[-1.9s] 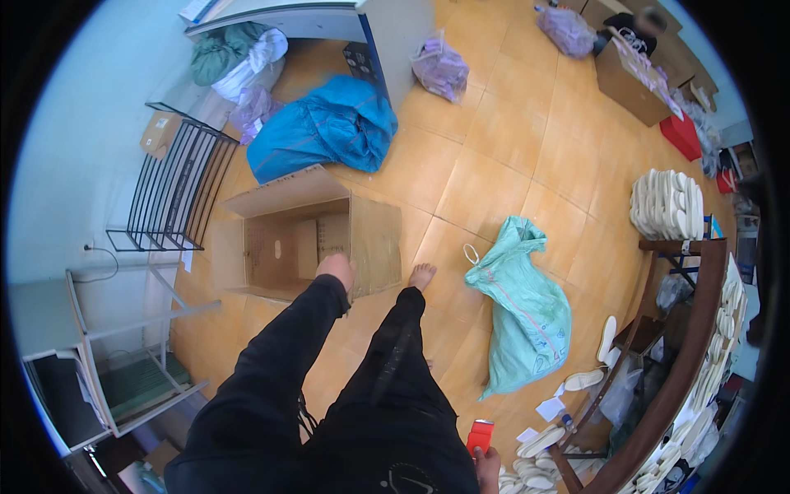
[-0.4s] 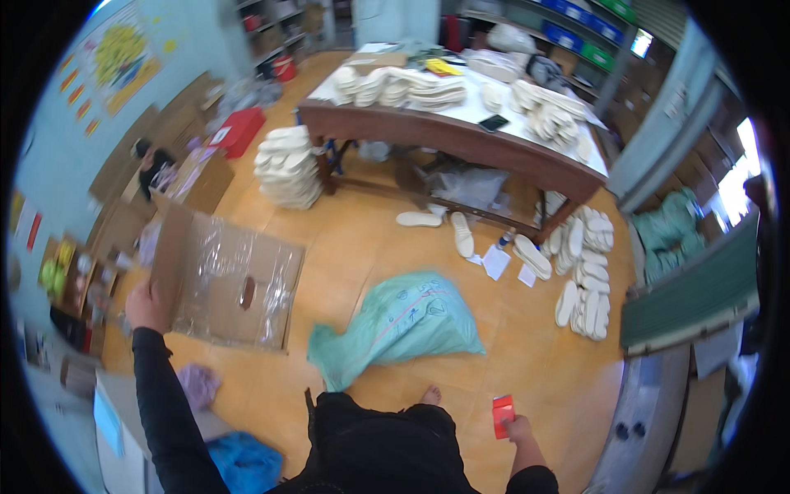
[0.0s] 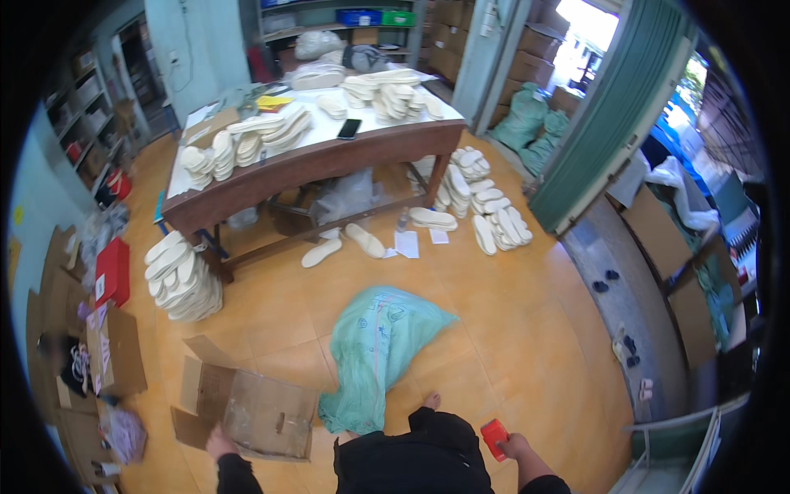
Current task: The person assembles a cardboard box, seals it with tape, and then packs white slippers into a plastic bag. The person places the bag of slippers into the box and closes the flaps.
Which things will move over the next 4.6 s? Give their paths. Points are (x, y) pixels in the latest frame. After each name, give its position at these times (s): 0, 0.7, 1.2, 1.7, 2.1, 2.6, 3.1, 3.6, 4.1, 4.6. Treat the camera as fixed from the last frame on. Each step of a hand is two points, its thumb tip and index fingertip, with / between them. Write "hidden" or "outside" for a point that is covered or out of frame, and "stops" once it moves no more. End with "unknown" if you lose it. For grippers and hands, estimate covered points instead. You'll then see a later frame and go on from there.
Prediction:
open cardboard box: (249, 408) hidden hidden hidden hidden hidden (284, 436) stops
red tape dispenser: (495, 438) (497, 459) outside (594, 490) hidden hidden hidden hidden hidden hidden
left hand: (222, 431)/(218, 425) (308, 398)/(302, 400) (481, 414)/(472, 412) (580, 404)/(574, 403) (593, 391)/(587, 389) (555, 387)/(550, 392) (539, 342)/(533, 350) (518, 274)/(517, 283) (490, 188)/(488, 194) (519, 148)/(509, 150)
right hand: (496, 443)/(504, 442) (494, 471)/(499, 470) outside (594, 489)/(586, 492) unknown

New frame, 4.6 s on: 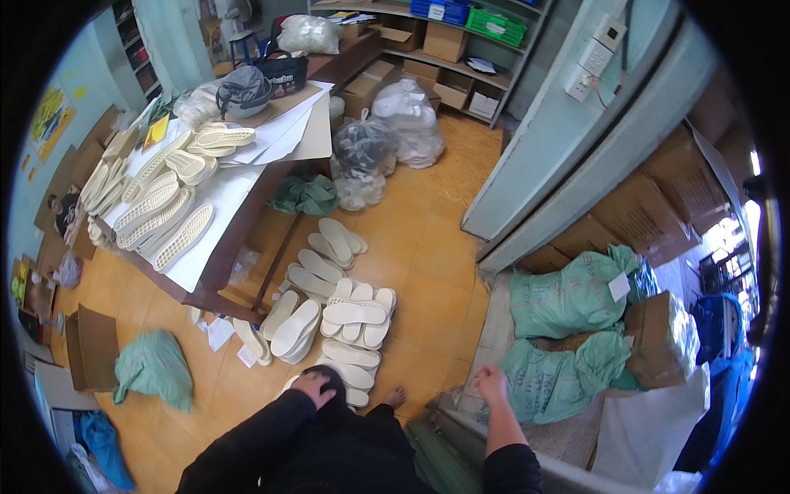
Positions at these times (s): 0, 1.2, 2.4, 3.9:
crumpled clear plastic bag: hidden hidden (333, 120) (351, 115)
left hand: (333, 395)/(324, 379) (378, 326)/(381, 328) (412, 133)/(409, 141) (395, 158)/(393, 164)
right hand: (478, 375)/(474, 375) (370, 164)/(372, 166) (334, 119)/(340, 115) (362, 117)/(363, 115)

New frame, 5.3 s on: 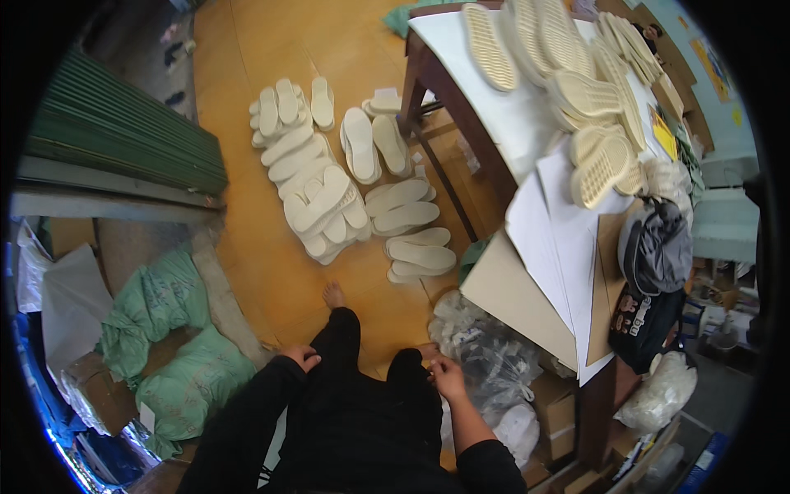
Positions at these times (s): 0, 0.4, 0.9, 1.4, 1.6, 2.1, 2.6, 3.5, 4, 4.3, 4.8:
clear plastic bag with white label: hidden (547, 213) (547, 213) (547, 213) (547, 213) (561, 218) (553, 204) (262, 207) (189, 233) (159, 192) (177, 72)
left hand: (318, 360)/(312, 353) (321, 368)/(313, 353) (379, 264)/(380, 234) (453, 195)/(459, 174) (451, 194)/(459, 175) (452, 193)/(459, 180) (453, 198)/(460, 177) (279, 311)/(274, 304) (184, 270)/(184, 261) (163, 227)/(164, 214) (173, 100)/(176, 97)
right hand: (431, 362)/(430, 365) (398, 319)/(401, 323) (432, 241)/(435, 240) (536, 234)/(552, 225) (529, 233)/(544, 233) (555, 245)/(560, 247) (568, 199)/(574, 200) (312, 189)/(321, 166) (236, 227)/(250, 225) (190, 202)/(204, 202) (148, 120)/(158, 106)

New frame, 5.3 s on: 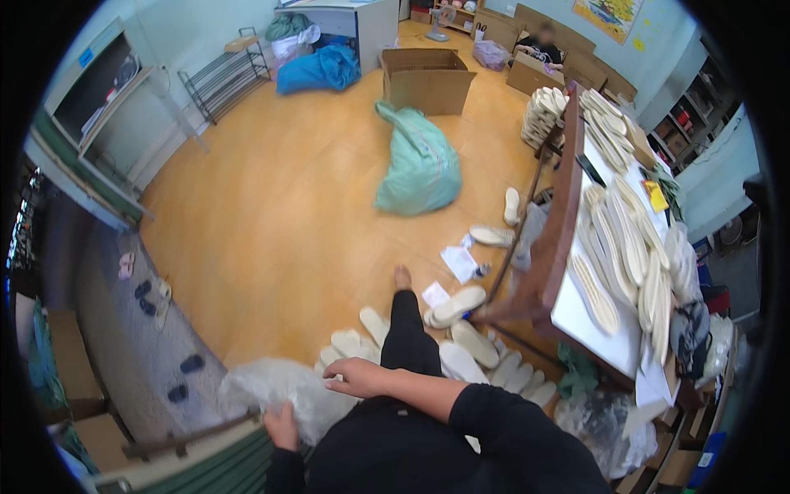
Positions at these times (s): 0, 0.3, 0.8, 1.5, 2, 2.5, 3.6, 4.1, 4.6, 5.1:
open cardboard box: (426, 80) (426, 80) (426, 80) (426, 80) (426, 80) (426, 80) (449, 69) (449, 72) (468, 68) (468, 68)
clear plastic bag with white label: (290, 395) (267, 288) (294, 153) (439, 65) (536, 80) (526, 85) (490, 75) (496, 86) (506, 91) (513, 105)
left hand: (287, 405)/(280, 396) (248, 316)/(241, 317) (285, 159)/(282, 157) (432, 80)/(440, 78) (442, 64)/(439, 64) (446, 71)/(442, 74) (469, 77)/(457, 74) (457, 84)/(453, 84) (489, 99)/(488, 103) (502, 106)/(503, 111)
right hand: (331, 383)/(329, 375) (431, 260)/(434, 266) (467, 194)/(468, 203) (441, 86)/(440, 95) (535, 99)/(535, 98) (543, 104)/(543, 107) (504, 81)/(506, 85) (505, 92)/(506, 97) (518, 106)/(518, 110) (513, 115)/(518, 121)

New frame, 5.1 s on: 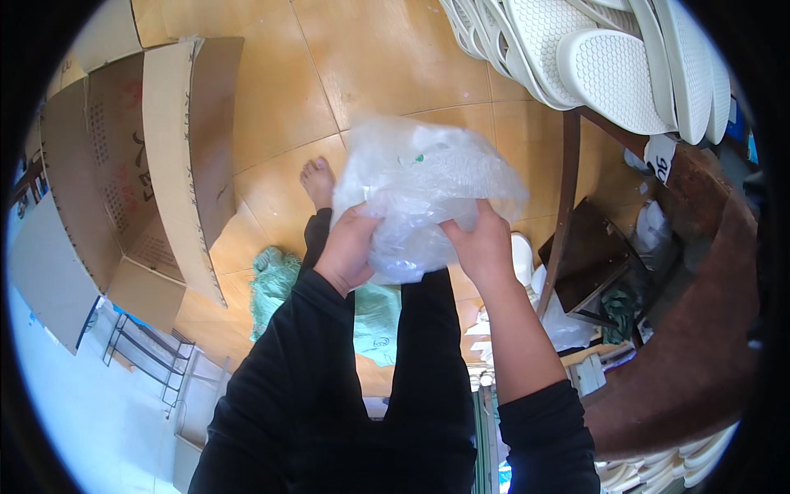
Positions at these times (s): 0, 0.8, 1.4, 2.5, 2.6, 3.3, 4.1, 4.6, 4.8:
clear plastic bag with white label: (420, 191) (391, 224) (405, 247) (412, 223) (411, 221) (401, 226) (389, 228) stops
left hand: (375, 199)/(391, 190) (381, 339)/(382, 316) (402, 350)/(395, 340) (430, 332)/(425, 326) (429, 329)/(424, 323) (429, 307)/(423, 305) (420, 299)/(415, 297) (417, 294)/(413, 292) (417, 290)/(413, 289)
right hand: (447, 216)/(472, 206) (397, 341)/(411, 324) (465, 319)/(500, 286) (462, 63)/(470, 45) (464, 61)/(474, 40) (468, 79)/(469, 57) (478, 72)/(480, 49) (478, 73)/(477, 40) (494, 79)/(495, 46)

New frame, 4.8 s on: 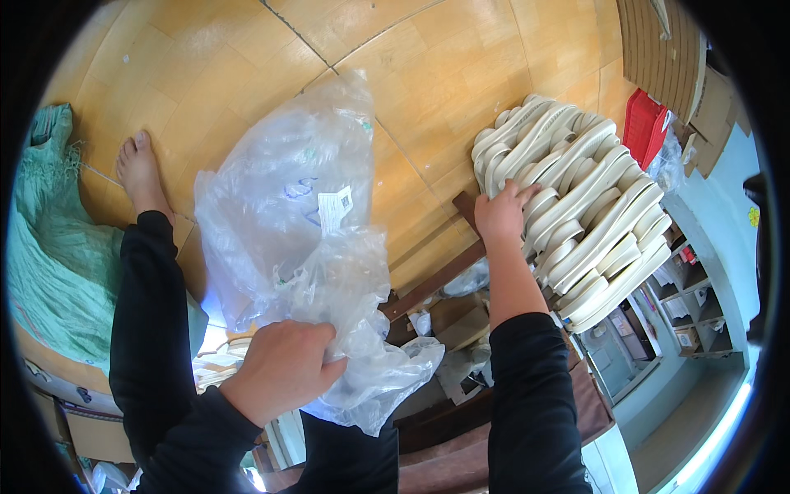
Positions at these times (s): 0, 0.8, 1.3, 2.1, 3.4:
left hand: (338, 363)/(318, 354) (340, 363)/(323, 350) (341, 364)/(328, 349) (346, 353)/(328, 340) (346, 352)/(329, 338)
right hand: (491, 200)/(514, 185) (491, 210)/(510, 195) (483, 211)/(505, 192) (493, 258)/(518, 235) (525, 283)/(553, 262)

